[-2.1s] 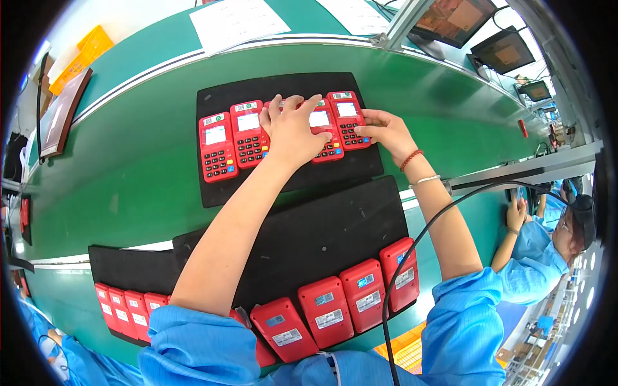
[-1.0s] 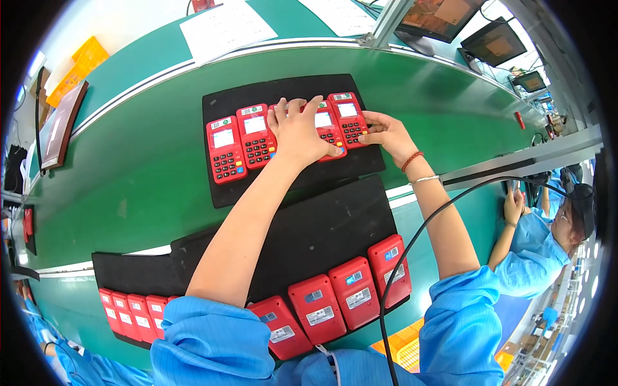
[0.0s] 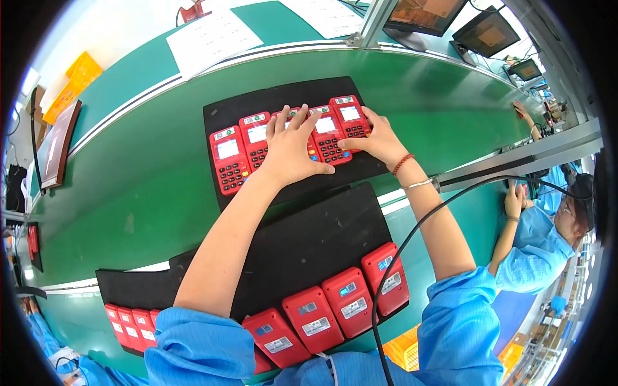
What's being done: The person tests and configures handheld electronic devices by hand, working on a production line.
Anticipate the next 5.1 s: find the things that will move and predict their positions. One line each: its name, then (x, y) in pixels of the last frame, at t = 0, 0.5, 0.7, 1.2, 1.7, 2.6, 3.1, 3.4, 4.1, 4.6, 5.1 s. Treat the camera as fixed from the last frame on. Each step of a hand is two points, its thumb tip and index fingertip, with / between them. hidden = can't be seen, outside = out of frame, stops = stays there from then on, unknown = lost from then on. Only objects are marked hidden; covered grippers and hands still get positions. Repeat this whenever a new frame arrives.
red payment terminal: (261, 361) (261, 361) (261, 361) (261, 361) (261, 361) (261, 361) (261, 361) (261, 361) (240, 336) (215, 336) (222, 336)
red payment terminal: (276, 339) (276, 339) (276, 339) (276, 339) (276, 339) (276, 339) (276, 339) (276, 339) (276, 339) (272, 339) (253, 336)
left hand: (327, 172)/(315, 112) (299, 153)/(288, 114) (263, 155)/(255, 131) (220, 211)/(214, 189) (168, 258)/(163, 239) (163, 270)/(157, 253) (153, 274)/(149, 259) (152, 281)/(148, 265) (280, 353)/(235, 329) (232, 341)/(212, 320) (268, 348)/(234, 322)
right hand: (339, 148)/(353, 116) (348, 144)/(361, 114) (352, 139)/(366, 110) (360, 150)/(370, 112) (356, 139)/(382, 109) (342, 139)/(374, 100) (344, 147)/(375, 100) (346, 143)/(379, 101) (372, 286)/(390, 259) (294, 333)/(286, 309) (320, 328)/(321, 303)

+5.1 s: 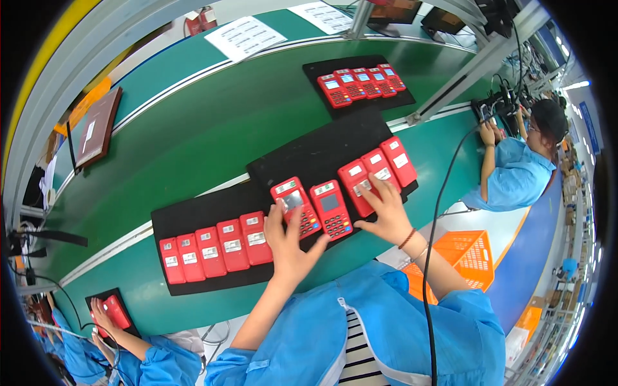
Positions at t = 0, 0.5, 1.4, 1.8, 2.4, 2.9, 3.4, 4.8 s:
red payment terminal: (358, 187) (342, 182) stops
red payment terminal: (380, 172) (377, 172) (363, 172) stops
red payment terminal: (399, 161) (399, 161) (377, 153) stops
left hand: (324, 238)/(299, 207) (318, 232)/(304, 206) (306, 236)/(298, 221) (301, 237)/(299, 226) (325, 232)/(314, 208) (333, 234)/(323, 206) (326, 238)/(313, 209) (329, 237)/(319, 207)
right hand: (361, 221)/(360, 188) (376, 195)/(376, 168) (390, 177)/(392, 159) (386, 197)/(383, 180) (385, 198)/(376, 173) (385, 204)/(375, 179) (377, 210)/(366, 185) (382, 209)/(370, 182)

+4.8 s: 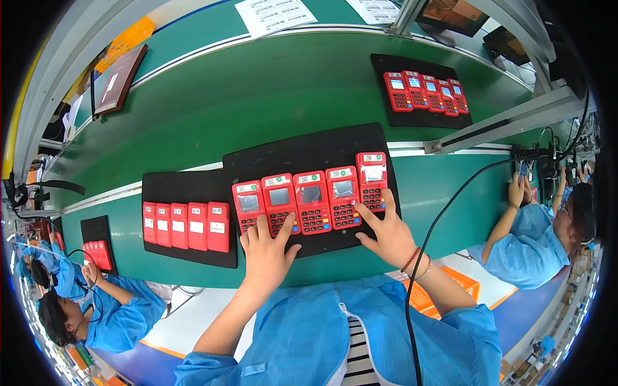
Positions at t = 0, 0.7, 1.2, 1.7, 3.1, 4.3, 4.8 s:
right hand: (362, 237)/(357, 206) (362, 238)/(357, 207) (362, 238)/(357, 207) (362, 238)/(357, 206) (337, 228)/(331, 207) (360, 240)/(361, 199) (355, 250)/(352, 207)

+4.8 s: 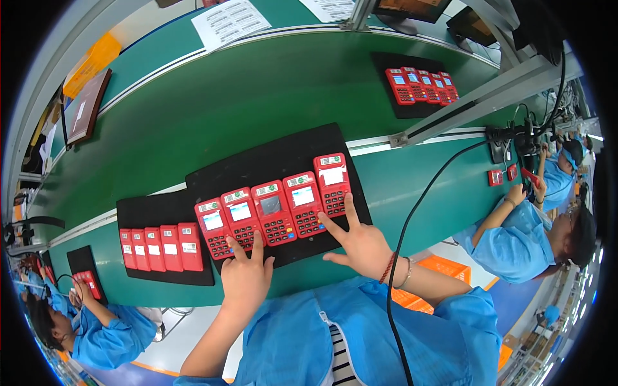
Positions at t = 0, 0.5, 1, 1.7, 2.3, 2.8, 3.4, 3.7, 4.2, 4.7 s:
red payment terminal: (215, 229) (215, 229) (215, 229) (215, 229) (215, 229) (232, 226) (242, 219) stops
red payment terminal: (243, 220) (243, 220) (243, 220) (243, 220) (243, 220) (264, 219) (273, 214) stops
red payment terminal: (273, 213) (273, 213) (273, 213) (273, 213) (273, 213) (294, 216) (308, 213) stops
red payment terminal: (305, 205) (305, 205) (305, 205) (305, 205) (305, 205) (323, 211) (335, 209) stops
red payment terminal: (333, 184) (333, 184) (333, 184) (333, 184) (333, 184) (351, 196) (363, 196) stops
black foam mat: (273, 201) (273, 201) (273, 201) (273, 201) (277, 203) (289, 205) (306, 202) stops
black mat with five red terminals: (160, 239) (160, 239) (160, 239) (160, 239) (160, 239) (160, 239) (173, 243) (164, 236) (156, 251) (311, 261)
left hand: (268, 260)/(253, 234) (269, 256)/(255, 231) (271, 257)/(256, 232) (270, 253)/(254, 229) (223, 244)/(212, 238) (248, 245)/(225, 232) (139, 251)/(122, 248) (138, 250)/(131, 247) (130, 268)/(127, 263) (254, 310)/(231, 270)
right hand: (331, 257)/(322, 214) (334, 254)/(322, 212) (312, 255)/(299, 222) (313, 241)/(299, 220) (353, 190)/(357, 185) (370, 204)/(367, 200) (273, 284)/(269, 265) (189, 266)/(212, 234) (178, 258)/(195, 235) (401, 248)/(396, 221)

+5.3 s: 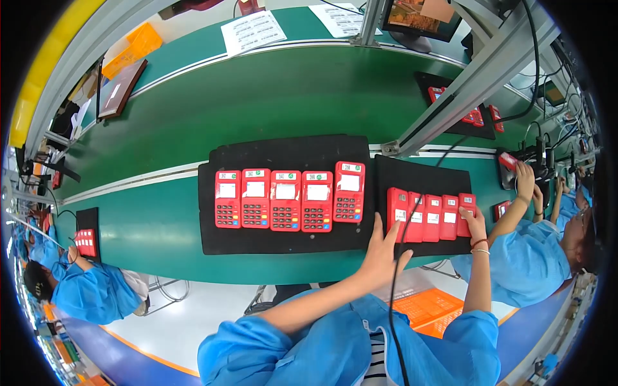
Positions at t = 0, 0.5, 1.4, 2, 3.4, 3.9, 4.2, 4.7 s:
black mat with five red terminals: (425, 207) (415, 208) (401, 202) stops
left hand: (410, 256)/(393, 221) (204, 201)/(200, 195) (226, 227)/(214, 191) (229, 232)/(216, 191) (299, 241)/(300, 197) (301, 239)/(304, 193) (300, 228)/(302, 194) (301, 238)/(302, 196)
right hand: (461, 207)/(464, 202) (449, 202)/(453, 193) (259, 221)/(262, 177) (257, 229)/(259, 181) (345, 222)/(356, 197) (334, 231)/(350, 196) (337, 223)/(351, 196) (335, 232)/(350, 195)

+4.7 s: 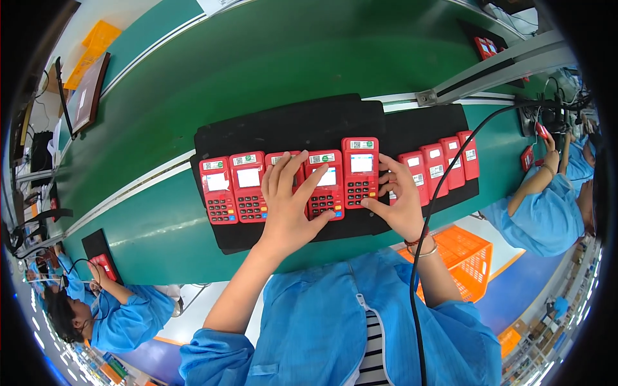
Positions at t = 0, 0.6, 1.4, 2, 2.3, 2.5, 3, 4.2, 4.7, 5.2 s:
red payment terminal: (218, 190) (218, 190) (218, 190) (218, 190) (218, 190) (213, 163) (203, 68) stops
red payment terminal: (250, 186) (250, 186) (250, 186) (250, 186) (250, 186) (246, 161) (227, 56) stops
red payment terminal: (285, 179) (285, 179) (285, 179) (285, 179) (285, 179) (283, 161) (256, 50) stops
red payment terminal: (325, 184) (325, 184) (325, 184) (325, 184) (325, 184) (322, 159) (289, 45) stops
red payment terminal: (361, 173) (361, 173) (361, 173) (361, 173) (361, 173) (361, 144) (315, 33) stops
black foam mat: (285, 172) (285, 172) (285, 172) (285, 172) (290, 171) (284, 152) (257, 55) stops
red payment terminal: hidden hidden hidden hidden hidden hidden (280, 196) (238, 196) (230, 198) (218, 197)
red payment terminal: hidden hidden hidden hidden hidden hidden (244, 186) (244, 186) (244, 186) (231, 183)
red payment terminal: hidden hidden hidden hidden hidden hidden (350, 180) (350, 180) (297, 167) (300, 160)
red payment terminal: hidden hidden hidden hidden hidden hidden (381, 183) (328, 156) (316, 153) (316, 153)
left hand: (327, 214)/(324, 168) (199, 207)/(183, 196) (205, 205)/(195, 195) (206, 209)/(196, 198) (215, 212)/(218, 204) (208, 180)/(215, 173) (218, 117)/(203, 100) (262, 228)/(244, 199) (235, 228)/(229, 213) (261, 210)/(245, 187)
right hand: (364, 202)/(378, 158) (310, 221)/(309, 200) (308, 220)/(309, 200) (310, 223)/(309, 200) (395, 164)/(403, 152) (395, 119)/(385, 112) (340, 52)/(347, 42) (349, 181)/(345, 155) (295, 204)/(282, 183) (296, 193)/(296, 175)

